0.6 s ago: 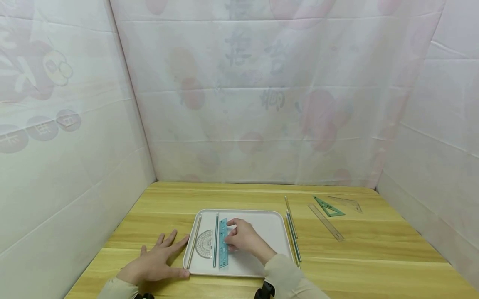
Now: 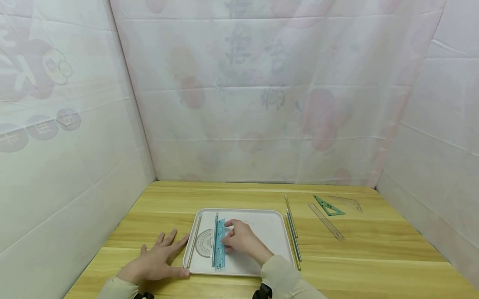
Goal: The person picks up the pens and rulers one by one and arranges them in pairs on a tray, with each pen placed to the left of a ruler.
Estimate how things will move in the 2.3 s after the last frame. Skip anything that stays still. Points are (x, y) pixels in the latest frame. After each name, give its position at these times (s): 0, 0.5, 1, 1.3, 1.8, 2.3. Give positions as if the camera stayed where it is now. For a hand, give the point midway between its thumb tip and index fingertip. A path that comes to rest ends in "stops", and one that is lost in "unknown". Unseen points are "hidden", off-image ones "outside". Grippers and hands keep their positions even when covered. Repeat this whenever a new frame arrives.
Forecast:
right hand: (229, 236) (228, 237) (228, 238) (229, 238) (238, 233) (250, 229)

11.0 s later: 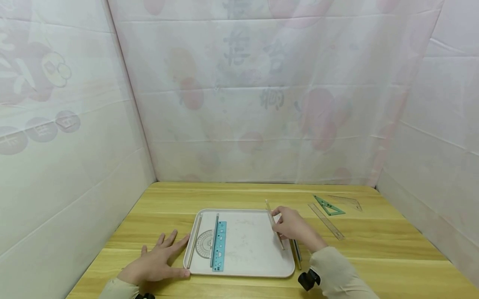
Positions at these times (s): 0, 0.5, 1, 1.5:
light wooden pencil: (275, 224) (266, 227) (260, 230) (252, 232)
right hand: (280, 224) (272, 227) (265, 229) (258, 230)

